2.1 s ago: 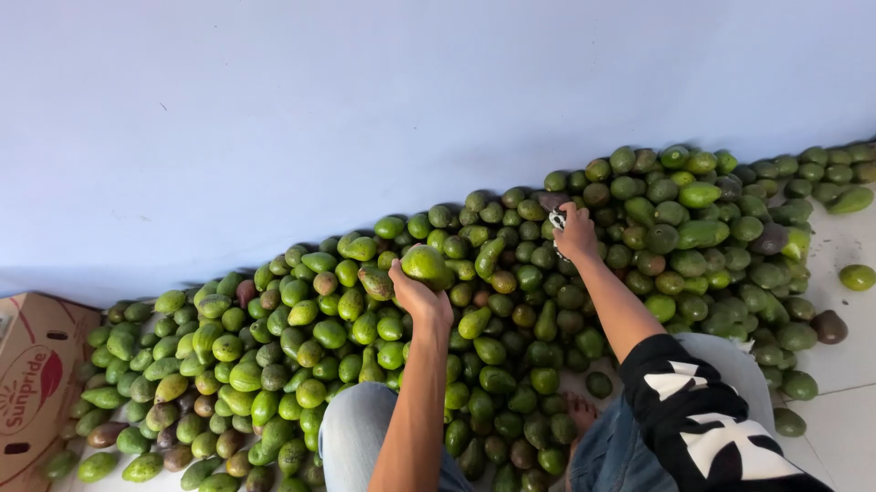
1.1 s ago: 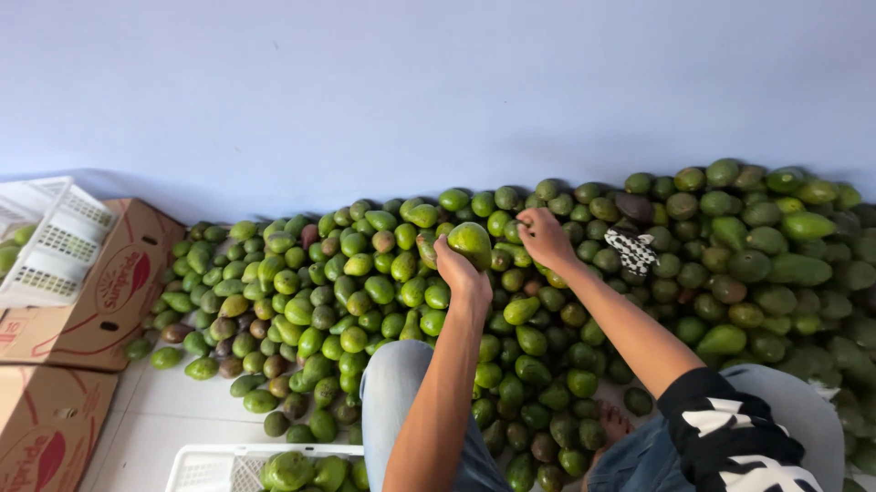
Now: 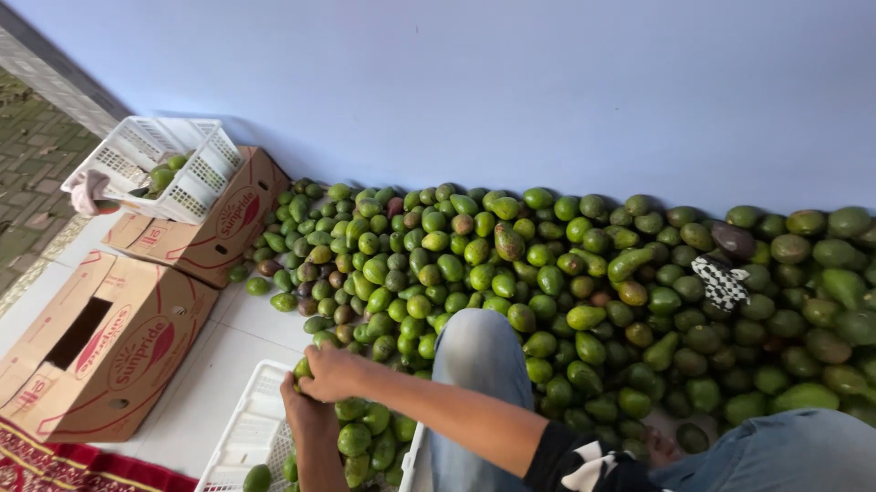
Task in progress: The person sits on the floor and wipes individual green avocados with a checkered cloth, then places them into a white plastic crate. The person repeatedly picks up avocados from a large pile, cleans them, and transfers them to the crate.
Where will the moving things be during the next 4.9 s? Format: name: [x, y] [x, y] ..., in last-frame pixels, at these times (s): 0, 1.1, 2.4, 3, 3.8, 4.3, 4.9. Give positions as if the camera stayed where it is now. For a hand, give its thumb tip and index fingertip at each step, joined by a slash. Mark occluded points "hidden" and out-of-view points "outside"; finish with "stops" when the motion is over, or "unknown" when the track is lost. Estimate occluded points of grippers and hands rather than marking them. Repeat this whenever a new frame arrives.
light green avocado: [305, 369] [319, 440] hidden hidden hidden hidden hidden
left hand: [289, 372]/[318, 354] [323, 463]/[319, 469] [543, 211]/[540, 215] [557, 218]/[554, 227] [559, 214]/[555, 222] [578, 195]/[585, 208] [563, 208]/[575, 220]
right hand: [299, 378]/[310, 361] [335, 461]/[311, 445] [534, 255]/[534, 252] [566, 230]/[577, 218] [565, 225]/[572, 203] [590, 232]/[595, 193] [699, 251]/[713, 259]

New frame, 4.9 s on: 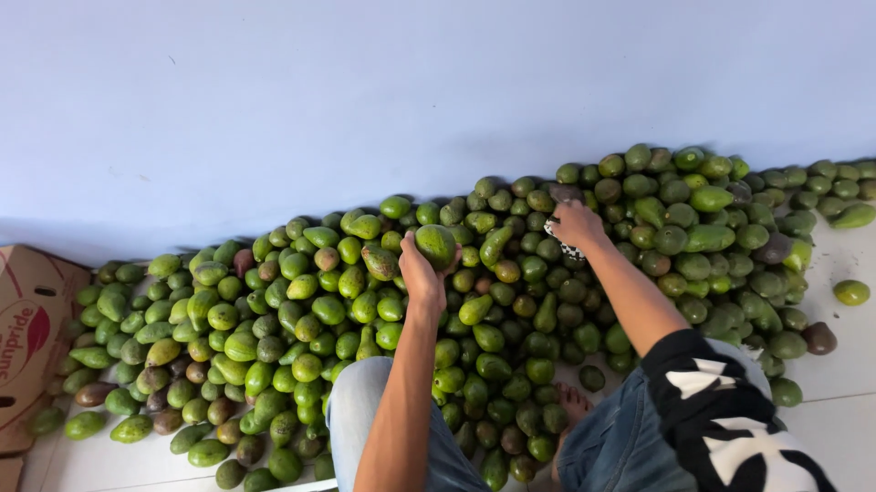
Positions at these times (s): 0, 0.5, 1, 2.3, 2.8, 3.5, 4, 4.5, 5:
black-and-white checkered cloth: [561, 238] [554, 232] [528, 181] [484, 228] [472, 233] [471, 221] [463, 231] [460, 243] [450, 252]
round green avocado: [435, 246] [430, 246] [440, 248] [464, 251] [445, 246] [446, 244] [433, 244] [429, 239] [432, 232]
left hand: [411, 231]/[429, 237] [406, 233]/[425, 236] [421, 225]/[436, 222] [444, 219]/[446, 212] [413, 227]/[415, 224] [410, 232]/[425, 224] [396, 238]/[409, 227] [392, 237]/[408, 223] [398, 232]/[430, 223]
right hand: [547, 222]/[560, 226] [558, 240]/[567, 224] [534, 181]/[522, 161] [485, 216]/[477, 194] [472, 226]/[466, 206] [470, 221]/[465, 201] [461, 226]/[454, 206] [456, 239]/[455, 217] [446, 258]/[448, 232]

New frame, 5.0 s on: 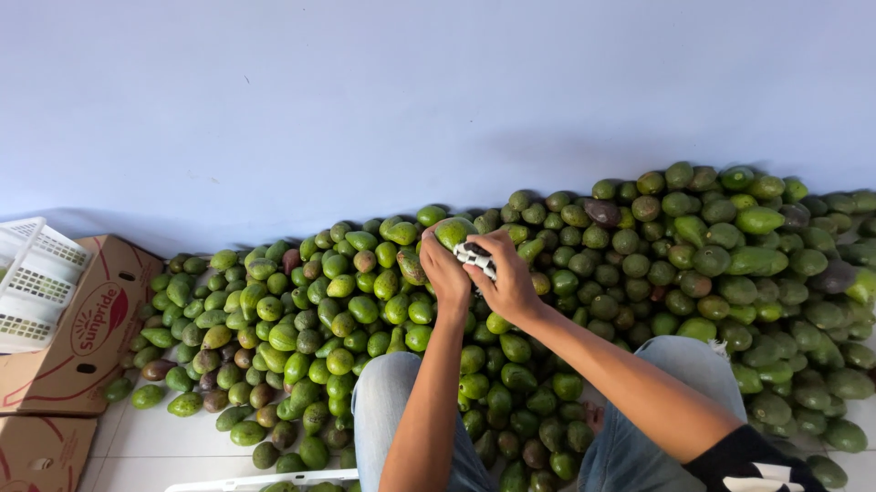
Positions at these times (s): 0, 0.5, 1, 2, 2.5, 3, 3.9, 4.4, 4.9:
black-and-white checkered cloth: [475, 257] [471, 261] [480, 259] [495, 249] [492, 264] [486, 264] [478, 225] [495, 253] [490, 226]
round green avocado: [454, 235] [454, 238] [456, 238] [466, 245] [466, 240] [455, 238] [472, 255] [467, 247] [484, 249]
left hand: [426, 234]/[456, 228] [427, 239]/[454, 230] [425, 234]/[450, 225] [432, 240]/[459, 221] [432, 238]/[459, 220] [422, 229]/[424, 227] [443, 240]/[473, 241] [440, 237]/[474, 229] [455, 231]/[484, 232]
right hand: [468, 261]/[471, 236] [465, 263]/[466, 237] [477, 254]/[476, 233] [504, 227]/[500, 224] [485, 223]/[503, 222] [482, 259]/[489, 239] [464, 224]/[455, 211] [485, 256]/[476, 235] [480, 231]/[470, 211]

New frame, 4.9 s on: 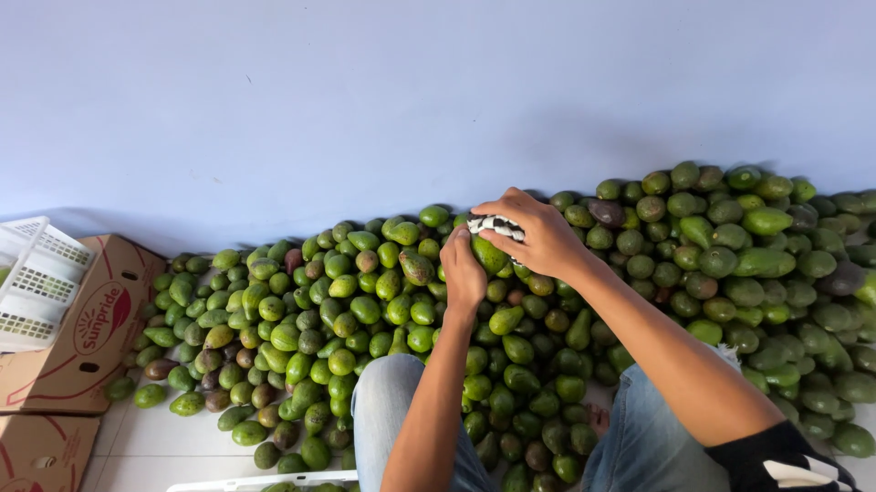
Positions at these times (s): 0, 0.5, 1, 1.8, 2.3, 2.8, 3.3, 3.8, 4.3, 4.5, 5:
black-and-white checkered cloth: [495, 227] [503, 248] [521, 249] [523, 247] [501, 252] [504, 238] [487, 246] [505, 237] [511, 272] [503, 286] [509, 240]
round green avocado: [489, 250] [462, 236] [490, 238] [482, 245] [469, 247] [481, 251] [463, 240] [474, 243] [481, 244] [477, 240] [482, 252]
left hand: [460, 232]/[489, 233] [432, 230]/[460, 212] [443, 230]/[470, 232] [455, 231]/[475, 222] [438, 241]/[466, 232] [450, 238]/[481, 238] [431, 241]/[462, 237] [435, 241]/[465, 230] [443, 242]/[469, 228] [440, 242]/[467, 228] [446, 248]/[473, 238]
right hand: [485, 232]/[475, 212] [494, 252]/[493, 223] [532, 216]/[524, 211] [529, 212]/[519, 216] [494, 245]/[491, 221] [508, 217]/[491, 205] [481, 249]/[478, 225] [500, 227]/[499, 209] [508, 224]/[495, 229] [499, 238]/[491, 250] [494, 223]/[489, 213]

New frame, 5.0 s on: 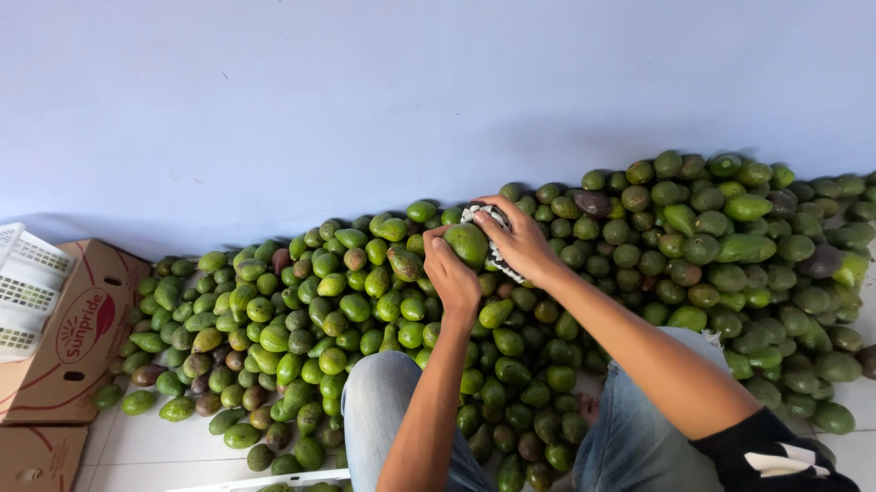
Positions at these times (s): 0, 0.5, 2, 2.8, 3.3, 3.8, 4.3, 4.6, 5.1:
black-and-white checkered cloth: [491, 232] [474, 246] [592, 224] [592, 251] stops
round green avocado: [465, 245] [466, 255] [477, 246] [459, 246] [386, 247] [240, 425] outside outside outside
left hand: [429, 241]/[457, 231] [441, 237]/[465, 245] [454, 239]/[461, 236] [435, 239]/[439, 242] [358, 242]/[374, 239] [220, 418]/[250, 390] outside outside outside
right hand: [477, 216]/[472, 205] [461, 251]/[449, 234] [590, 232]/[606, 218] [526, 231]/[532, 221] [388, 230]/[381, 223] [224, 424]/[241, 412] outside outside outside

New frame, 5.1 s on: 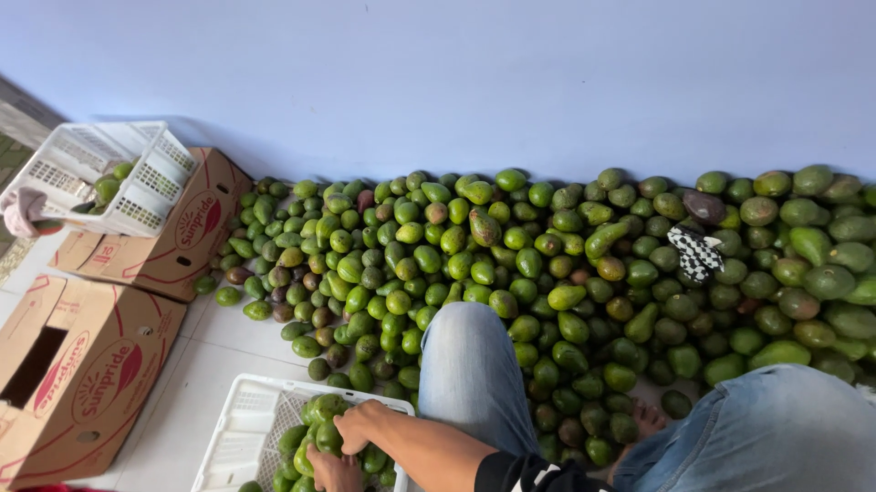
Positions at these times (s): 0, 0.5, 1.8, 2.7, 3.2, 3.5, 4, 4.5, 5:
black-and-white checkered cloth: [695, 253] [695, 253] [695, 253] [695, 253] [695, 253] [685, 253] [677, 241] [642, 185] [620, 197]
dark green avocado: [567, 221] [567, 221] [567, 221] [541, 214] [537, 233] [536, 232] [539, 233] [549, 228] [554, 206]
left hand: [308, 447]/[327, 472] [360, 431]/[359, 429] [556, 194]/[562, 201] [538, 194]/[534, 193] [538, 194]/[544, 209] [536, 195]/[541, 212] [538, 194]/[552, 209] [547, 195]/[557, 200] [565, 179]/[577, 175]
right hand: [342, 453]/[333, 421] [333, 465]/[330, 442] [534, 255]/[537, 242] [536, 220]/[538, 193] [601, 187]/[595, 173] [683, 223]/[700, 211] [680, 248]/[696, 234] [645, 171]/[644, 152] [640, 172]/[631, 163]

